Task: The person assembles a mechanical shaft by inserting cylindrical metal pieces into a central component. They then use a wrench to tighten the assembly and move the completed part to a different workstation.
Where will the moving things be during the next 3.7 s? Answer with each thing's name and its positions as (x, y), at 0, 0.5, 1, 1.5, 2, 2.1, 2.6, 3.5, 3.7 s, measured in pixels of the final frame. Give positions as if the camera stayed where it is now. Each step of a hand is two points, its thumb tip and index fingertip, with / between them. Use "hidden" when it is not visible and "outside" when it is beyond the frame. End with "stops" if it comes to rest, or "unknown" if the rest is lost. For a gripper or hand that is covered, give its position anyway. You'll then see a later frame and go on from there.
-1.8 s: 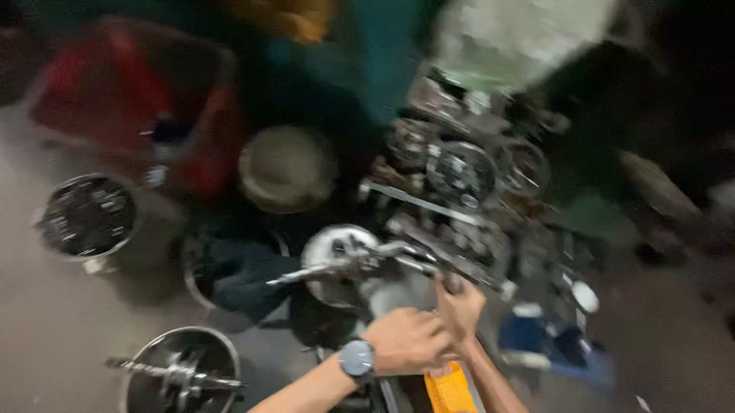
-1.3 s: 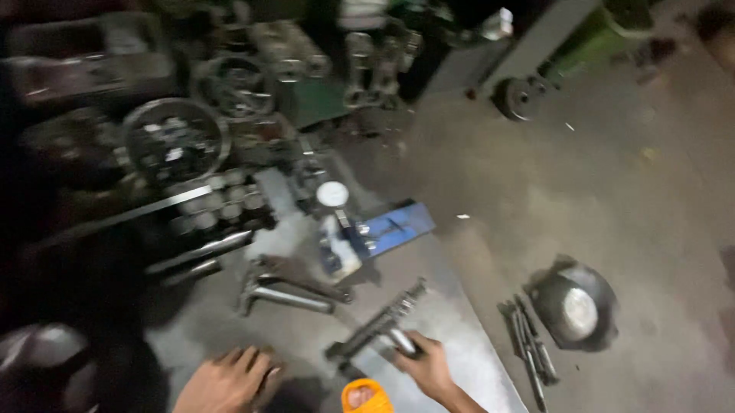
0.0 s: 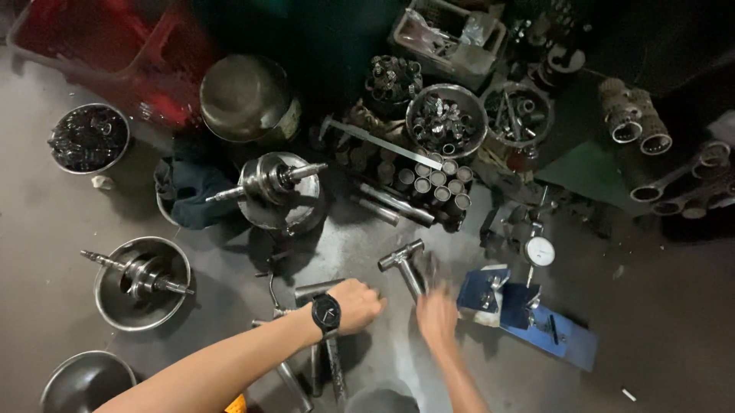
steel crankshaft with connecting rod: (269, 181) (269, 181) (269, 181) (254, 189) (266, 192) (272, 192) (227, 210) (220, 207) (220, 200)
empty steel bowl: (87, 385) (87, 385) (87, 385) (87, 385) (87, 385) (87, 385) (87, 385) outside outside
left hand: (369, 311)/(370, 305) (355, 304)/(365, 293) (315, 302)/(315, 290) (261, 210)/(224, 179) (260, 218)/(231, 177) (263, 216)/(235, 177) (249, 291)/(237, 253) outside outside

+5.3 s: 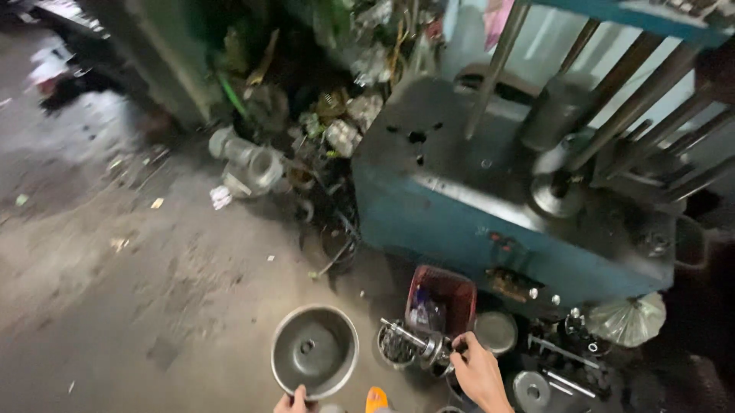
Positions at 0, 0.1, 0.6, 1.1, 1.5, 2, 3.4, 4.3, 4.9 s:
steel crankshaft with connecting rod: (434, 350) (426, 308) (437, 287) (434, 251) (415, 211) (415, 198) (442, 202) (441, 197) (435, 200)
empty steel bowl: (315, 351) (314, 292) (390, 113) (410, 98) stops
left hand: (299, 383)/(303, 383) (301, 327)/(303, 333) (374, 142)/(372, 152) (393, 143)/(389, 159) (397, 226)/(400, 226) (425, 193)/(428, 189) (448, 204)/(448, 199) (445, 198)/(449, 192) (441, 200)/(446, 193)
right hand: (454, 356)/(458, 348) (450, 314)/(454, 308) (462, 307)/(475, 305) (457, 271)/(467, 271) (441, 210)/(450, 208) (452, 226)/(455, 226) (499, 291)/(487, 292) (512, 355)/(503, 362) (521, 349)/(518, 349)

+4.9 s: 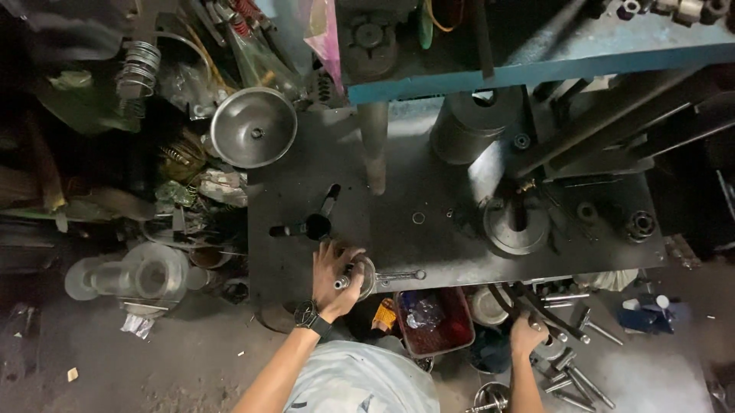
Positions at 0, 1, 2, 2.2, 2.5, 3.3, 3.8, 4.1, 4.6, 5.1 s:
steel crankshaft with connecting rod: (354, 278) (352, 277) (221, 275) (231, 238) (277, 220) (293, 205) stops
large slotted steel cylinder: (471, 124) (471, 124) (471, 124) (471, 124) (471, 124) (471, 124) (451, 132) (454, 122) (447, 148) (434, 134)
left hand: (361, 266)/(362, 248) (357, 263)/(356, 250) (278, 245)/(280, 230) (267, 215)/(269, 204) (305, 212)/(302, 199) (327, 219)/(299, 188) (318, 255)/(303, 239) (368, 237)/(363, 213) (383, 235)/(384, 215) (374, 241)/(371, 222)
right hand: (527, 308)/(523, 306) (477, 271)/(476, 272) (351, 227)/(355, 223) (336, 214)/(341, 211) (360, 212)/(360, 212) (406, 170)/(405, 160) (423, 139)/(405, 113) (415, 170)/(408, 148) (415, 171)/(478, 150) (410, 157)/(471, 126)

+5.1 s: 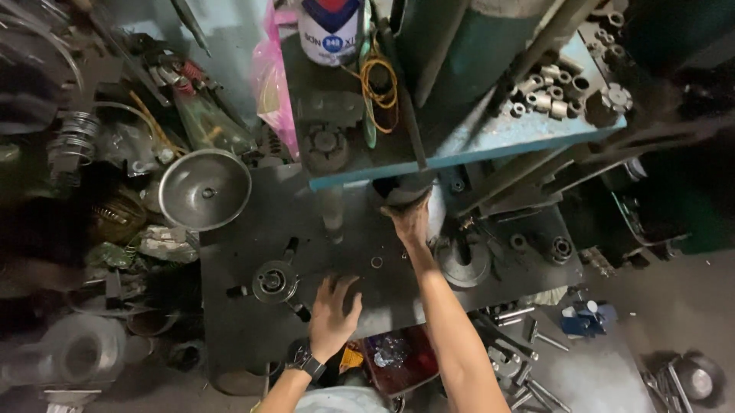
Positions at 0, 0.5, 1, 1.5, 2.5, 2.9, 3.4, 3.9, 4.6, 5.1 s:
large slotted steel cylinder: (404, 192) (407, 164) stops
left hand: (358, 295)/(354, 276) (364, 309)/(361, 291) (358, 325)/(360, 309) (341, 329)/(346, 310) (342, 326)/(343, 310) (345, 321)/(346, 308) stops
right hand: (381, 210)/(432, 182) (452, 262)/(451, 262) (425, 292)/(425, 292) (431, 295)/(436, 293) (428, 297)/(432, 297) (430, 295)/(435, 296) (428, 297)/(434, 297) (426, 296)/(430, 301) stops

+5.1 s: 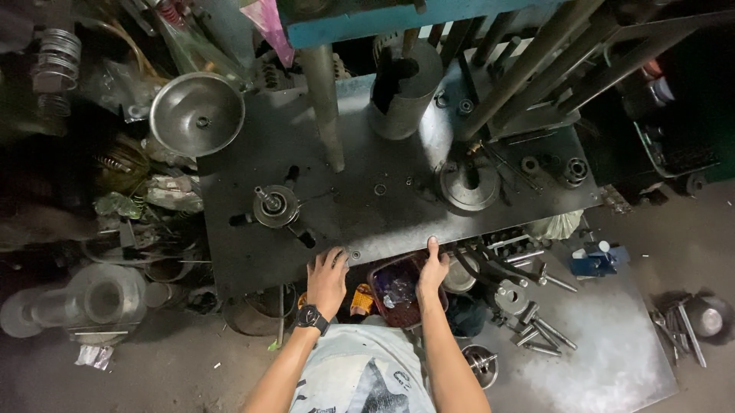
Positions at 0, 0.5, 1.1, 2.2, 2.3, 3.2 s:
left hand: (345, 269)/(345, 255) (346, 269)/(346, 255) (345, 268)/(345, 255) (344, 263)/(346, 249) (348, 263)/(347, 249) (375, 289)/(379, 277)
right hand: (434, 239)/(442, 250) (434, 240)/(443, 252) (434, 239)/(441, 248) (434, 240)/(440, 250) (432, 242)/(439, 252) (463, 289)/(468, 298)

